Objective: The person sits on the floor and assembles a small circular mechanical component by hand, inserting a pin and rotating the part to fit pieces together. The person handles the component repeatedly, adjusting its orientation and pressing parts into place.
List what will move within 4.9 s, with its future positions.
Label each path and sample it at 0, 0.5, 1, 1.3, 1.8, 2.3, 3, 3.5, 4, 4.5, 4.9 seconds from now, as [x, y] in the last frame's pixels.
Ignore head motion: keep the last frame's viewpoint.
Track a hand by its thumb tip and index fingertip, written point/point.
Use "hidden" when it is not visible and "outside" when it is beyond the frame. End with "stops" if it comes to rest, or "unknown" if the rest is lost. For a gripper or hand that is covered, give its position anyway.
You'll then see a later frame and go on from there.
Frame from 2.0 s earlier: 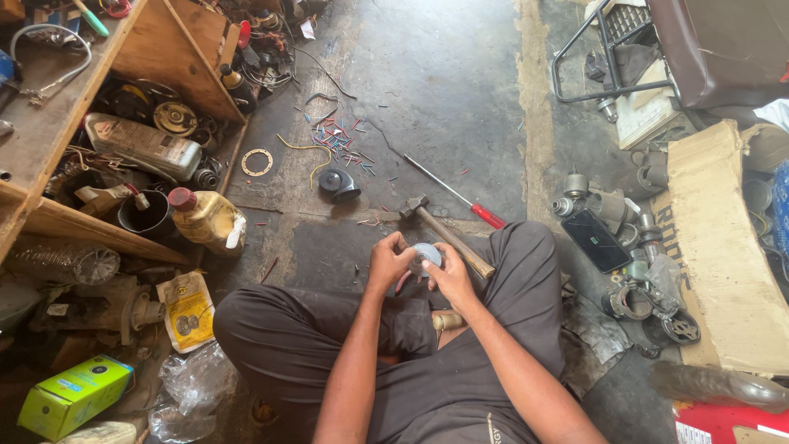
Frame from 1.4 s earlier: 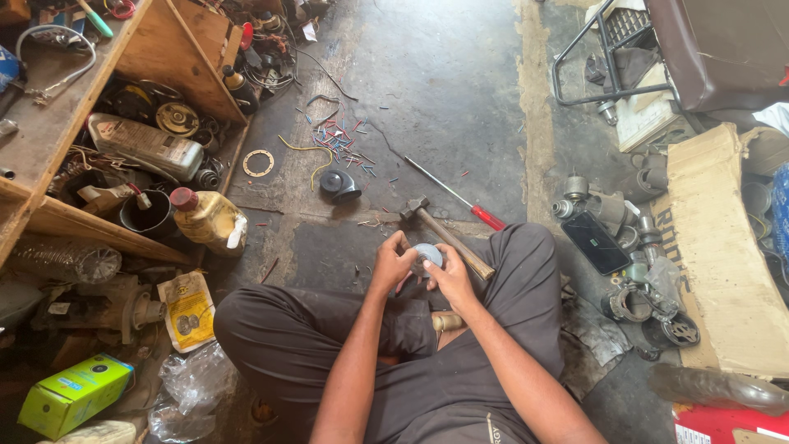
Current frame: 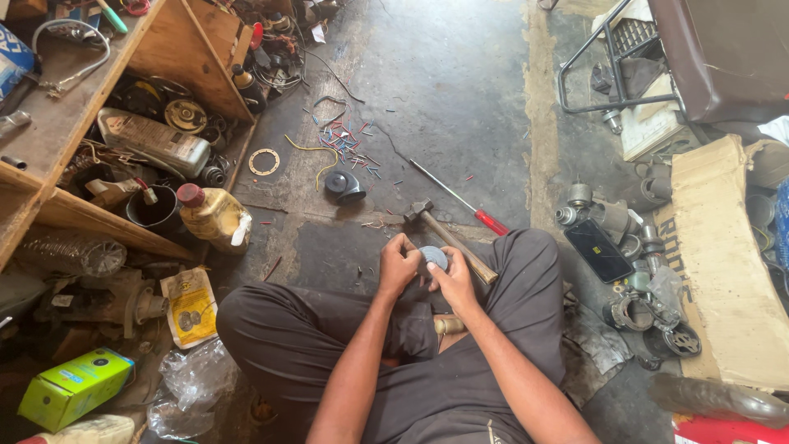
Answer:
round silver metal component: [432, 260] [434, 256] [426, 254] [424, 253] [419, 255] [417, 259] stops
left hand: [415, 249]/[410, 252] [420, 245]/[419, 244] [417, 245]/[412, 244] [407, 238]/[409, 241] [408, 239]/[421, 236] [405, 245]/[418, 242] stops
right hand: [431, 264]/[437, 252] [435, 261]/[441, 248] [429, 265]/[436, 251] [429, 262]/[435, 248] [428, 244]/[427, 241] [423, 250]/[424, 245] stops

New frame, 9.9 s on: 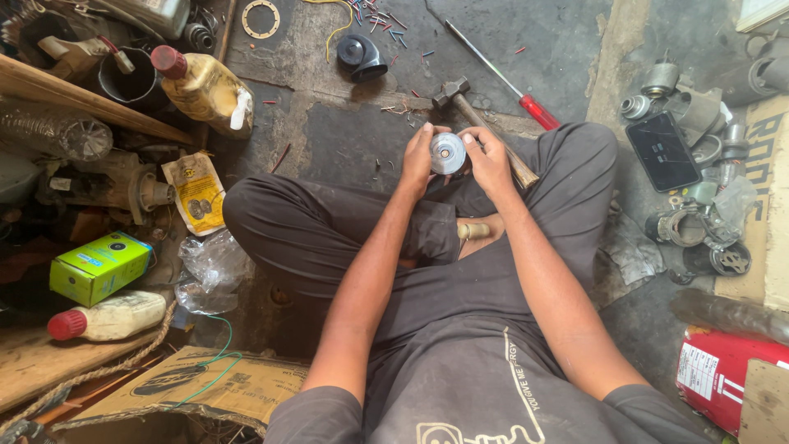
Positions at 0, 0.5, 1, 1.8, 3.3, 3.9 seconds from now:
round silver metal component: [445, 153] [457, 145] [451, 142] [421, 134] [436, 153] [438, 156]
wooden-handled awl: [473, 231] [473, 231] [473, 231] [477, 225] [456, 184] [456, 179]
left hand: [427, 123]/[447, 129] [454, 149]/[457, 120] [434, 139]/[447, 120] [398, 128]/[414, 109] [401, 125]/[437, 132] [427, 145]/[437, 136]
right hand: [465, 137]/[460, 138] [472, 133]/[464, 129] [438, 164]/[460, 118] [464, 237]/[458, 201] [453, 177]/[442, 162] [452, 173]/[442, 161]

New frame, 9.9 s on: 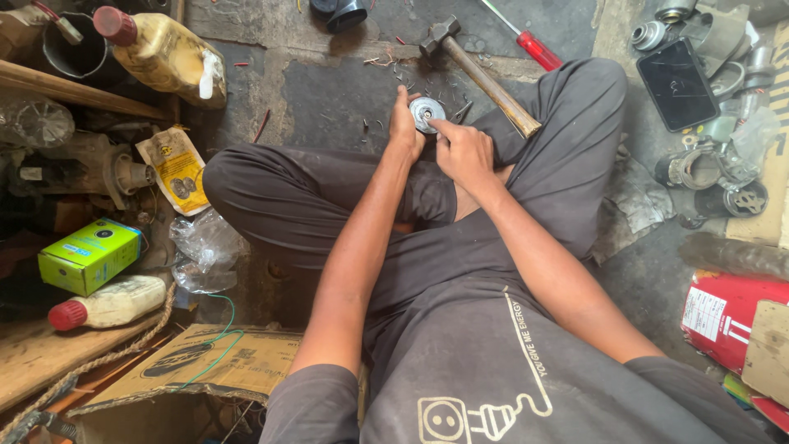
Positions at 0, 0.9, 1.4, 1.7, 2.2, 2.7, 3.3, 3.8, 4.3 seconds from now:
round silver metal component: [427, 115] [429, 114] [428, 100] [438, 98] [432, 108] [435, 102] [441, 99] stops
wooden-handled awl: [445, 141] [443, 137] [457, 126] [456, 122] [445, 136] [450, 135] [456, 129] stops
left hand: [399, 88]/[421, 94] [399, 84]/[423, 92] [423, 105]/[420, 81] [435, 95]/[436, 79] [417, 78]/[431, 86] [434, 99]/[437, 79] [449, 96]/[440, 75] [443, 97]/[442, 74] [443, 97]/[437, 91]
right hand: [444, 136]/[432, 122] [443, 133]/[431, 118] [468, 104]/[463, 83] [464, 100]/[457, 89] [439, 122]/[442, 105] [444, 115]/[448, 100] [451, 108]/[454, 96] [458, 103]/[457, 92] [448, 108]/[454, 94]

